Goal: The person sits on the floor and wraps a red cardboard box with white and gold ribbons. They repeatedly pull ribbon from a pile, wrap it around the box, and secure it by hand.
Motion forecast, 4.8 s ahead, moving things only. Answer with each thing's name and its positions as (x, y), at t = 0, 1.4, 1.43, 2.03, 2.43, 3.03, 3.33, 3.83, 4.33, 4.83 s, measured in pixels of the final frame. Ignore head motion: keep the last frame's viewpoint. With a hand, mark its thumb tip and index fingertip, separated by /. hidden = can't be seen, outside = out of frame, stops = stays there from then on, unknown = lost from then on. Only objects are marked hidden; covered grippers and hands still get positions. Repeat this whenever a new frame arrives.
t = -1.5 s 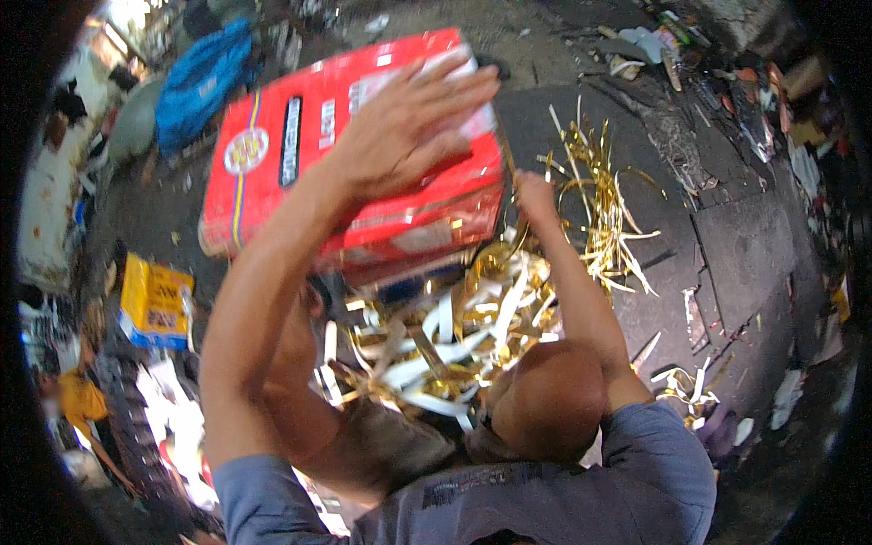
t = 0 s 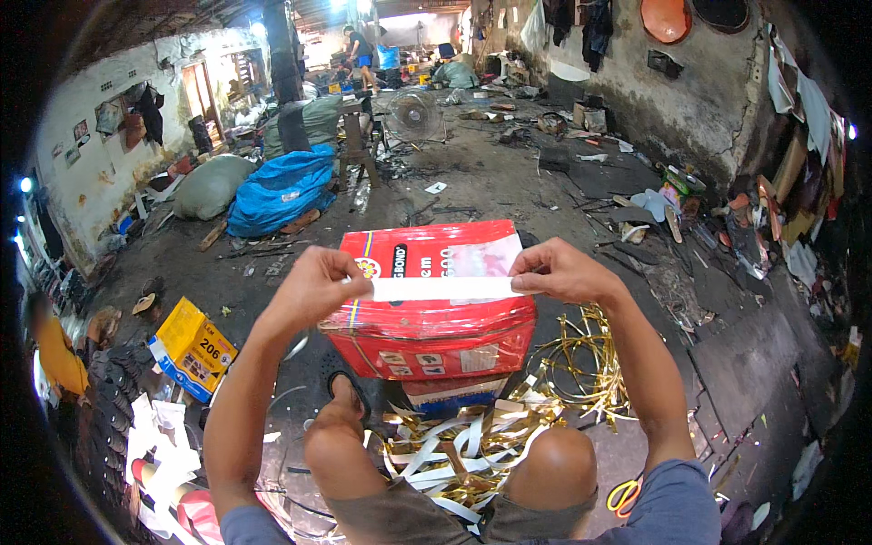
white and gold ribbon strip: (416, 289) (378, 284) (377, 284) (370, 284) (381, 286) (394, 288) (412, 292) (514, 280) (504, 303) (500, 329)
left hand: (370, 291)/(365, 296) (508, 287)/(508, 280) (508, 286)/(507, 280) (505, 277)/(503, 274) (514, 275)/(512, 275) (519, 271)/(517, 271) (515, 272)/(515, 273) (512, 271)/(512, 271) (512, 272)/(512, 271) (506, 274)/(511, 270)
right hand: (517, 288)/(515, 287) (521, 286)/(522, 277) (521, 284)/(522, 275) (520, 262)/(524, 269) (528, 262)/(532, 282) (520, 237)/(532, 255) (524, 259)/(523, 274) (510, 340)/(507, 348) (507, 358)/(506, 365) (506, 383)/(506, 387)

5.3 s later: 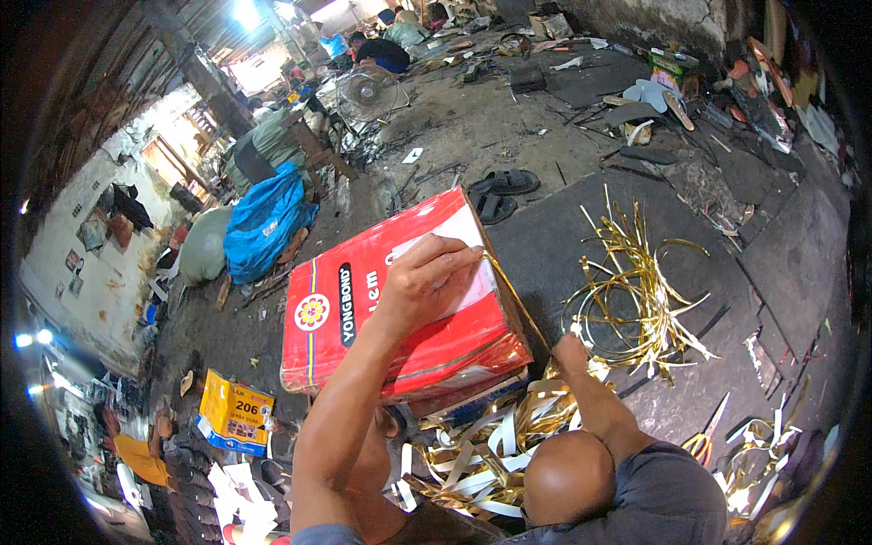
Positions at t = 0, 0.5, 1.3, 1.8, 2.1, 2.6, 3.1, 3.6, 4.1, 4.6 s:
white and gold ribbon strip: (523, 311) (546, 296) (641, 330) hidden hidden hidden hidden hidden hidden hidden
white and gold ribbon strip: hidden hidden hidden (493, 405) (371, 330) (330, 326) (331, 321) (336, 314) (337, 321) (366, 315)
left hand: (473, 262)/(483, 250) (475, 272)/(487, 251) (532, 457)/(535, 451) (428, 414)/(423, 417) (299, 346)/(294, 350) (468, 275)/(461, 253) (469, 279)/(469, 269) (469, 270)/(465, 267) (485, 256)/(479, 256) (493, 248)/(491, 254)
right hand: (563, 344)/(571, 341) (584, 341)/(588, 338) (651, 334)/(649, 333) (556, 400)/(557, 397) (483, 304)/(486, 302) (472, 271)/(475, 248) (486, 278)/(487, 265) (486, 261)/(497, 252) (490, 239)/(509, 252) (510, 234)/(518, 261)

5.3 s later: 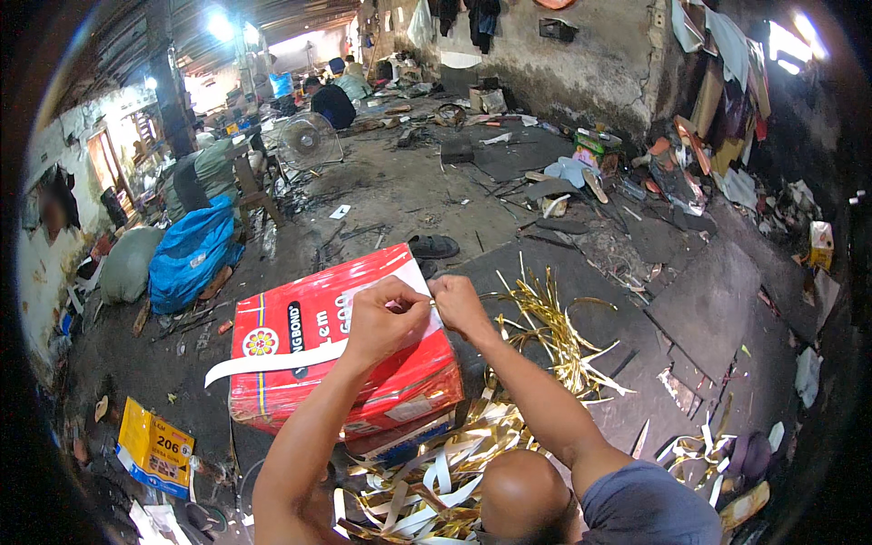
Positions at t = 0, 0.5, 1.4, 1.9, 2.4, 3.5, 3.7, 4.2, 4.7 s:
white and gold ribbon strip: (311, 356) (325, 355) (439, 354) (457, 349) (460, 363) (561, 336) (546, 250) hidden hidden
left hand: (423, 304)/(422, 304) (424, 302)/(424, 303) (416, 307)/(421, 304) (414, 319)/(426, 304) (427, 339)/(431, 302) (482, 432)/(479, 440) (473, 460)/(460, 452) (470, 467)/(471, 459) (432, 432)/(412, 429)
right hand: (426, 282)/(429, 295) (442, 322)/(442, 335) (469, 399)/(473, 399) (493, 388)/(498, 388) (509, 384)/(514, 383) (625, 189)/(630, 198) (634, 163)/(643, 170) (493, 443)/(485, 425) (451, 450)/(448, 445)

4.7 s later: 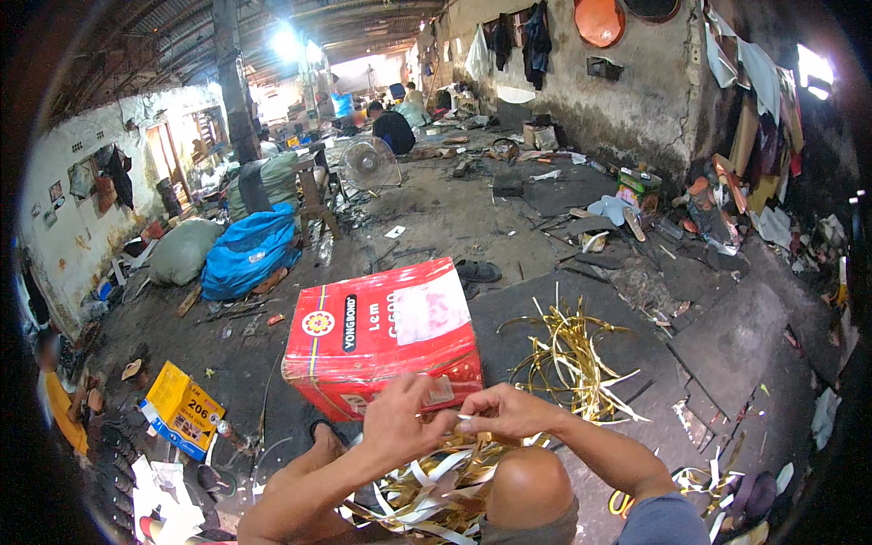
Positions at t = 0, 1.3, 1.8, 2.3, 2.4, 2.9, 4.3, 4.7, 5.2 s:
white and gold ribbon strip: (461, 420) (400, 365) (192, 345) (358, 346) (339, 331) (328, 335) (327, 335) (336, 336) (346, 338)
left hand: (450, 407)/(433, 404) (430, 431)/(415, 386) (187, 362)/(186, 350) (306, 358)/(295, 346) (272, 338)/(265, 335) (427, 311)/(423, 286) (448, 312)/(447, 311) (454, 304)/(452, 304) (455, 306)/(453, 311)
right hand: (463, 428)/(461, 425) (426, 420)/(414, 405) (497, 463)/(495, 452) (428, 359)/(425, 330) (451, 326)/(453, 324) (444, 314)/(451, 297) (464, 308)/(464, 294) (464, 295)/(478, 299) (469, 293)/(475, 311)

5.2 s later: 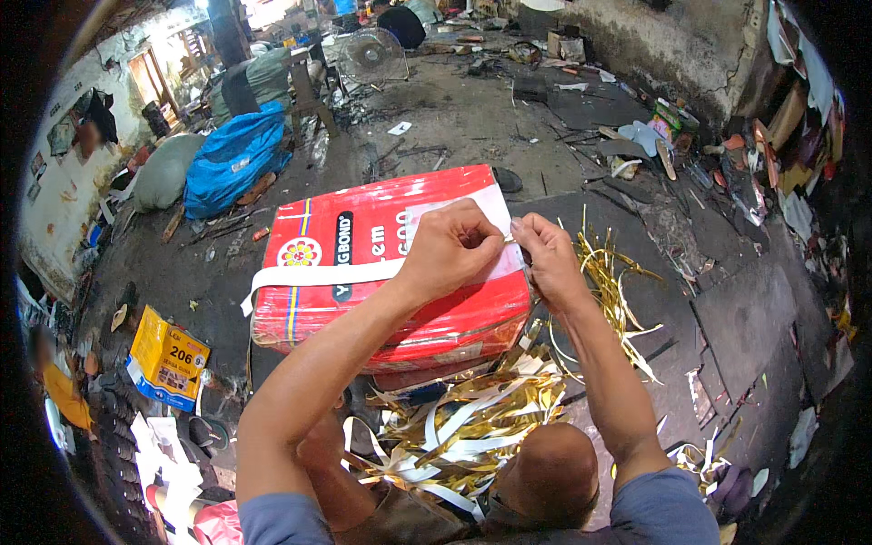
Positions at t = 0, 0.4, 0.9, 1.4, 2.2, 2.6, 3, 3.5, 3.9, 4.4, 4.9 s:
white and gold ribbon strip: (341, 274) (349, 269) (359, 270) (508, 242) (491, 296) (492, 299) (519, 332) (616, 284) hidden hidden hidden
white and gold ribbon strip: hidden hidden hidden hidden hidden hidden hidden hidden hidden (493, 397) (327, 265)
left hand: (494, 235)/(489, 241) (502, 228)/(497, 232) (500, 232)/(498, 235) (507, 230)/(508, 230) (488, 240)/(490, 238) (480, 240)/(496, 235) (483, 254)/(504, 232) (493, 414)/(494, 402) (459, 438)/(460, 421) (468, 406)/(464, 412) (191, 232)/(201, 241)
right hand: (512, 218)/(517, 243) (521, 220)/(525, 245) (506, 187)/(512, 207) (500, 304)/(494, 310) (501, 341)/(503, 343) (509, 345)/(515, 344) (530, 344)/(533, 344) (662, 287)/(645, 286) (533, 405)/(535, 398) (515, 414)/(510, 379) (442, 320)/(441, 314)

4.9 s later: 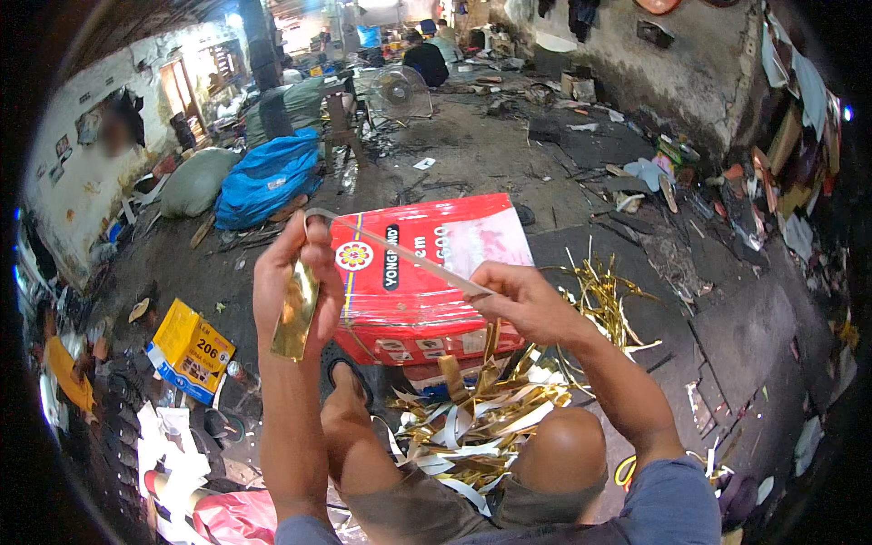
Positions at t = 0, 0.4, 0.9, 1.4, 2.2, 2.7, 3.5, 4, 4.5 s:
white and gold ribbon strip: (395, 249) (362, 201) (402, 293) (339, 270) (351, 282) (361, 272) (359, 274) (370, 270) (371, 272)
left hand: (287, 215)/(302, 220) (231, 168)/(249, 139) (403, 282)/(392, 286) (446, 247)/(442, 246) (496, 256)/(493, 251) (501, 258)/(497, 255) (502, 249)/(498, 248) (517, 241)/(515, 241) (514, 244)/(512, 245)
right hand: (473, 299)/(471, 298) (492, 263)/(490, 277) (462, 365)/(476, 373) (476, 250)/(479, 249) (510, 257)/(511, 245) (512, 257)/(514, 249) (517, 227)/(526, 248) (528, 240)/(531, 256) (516, 213)/(520, 229)

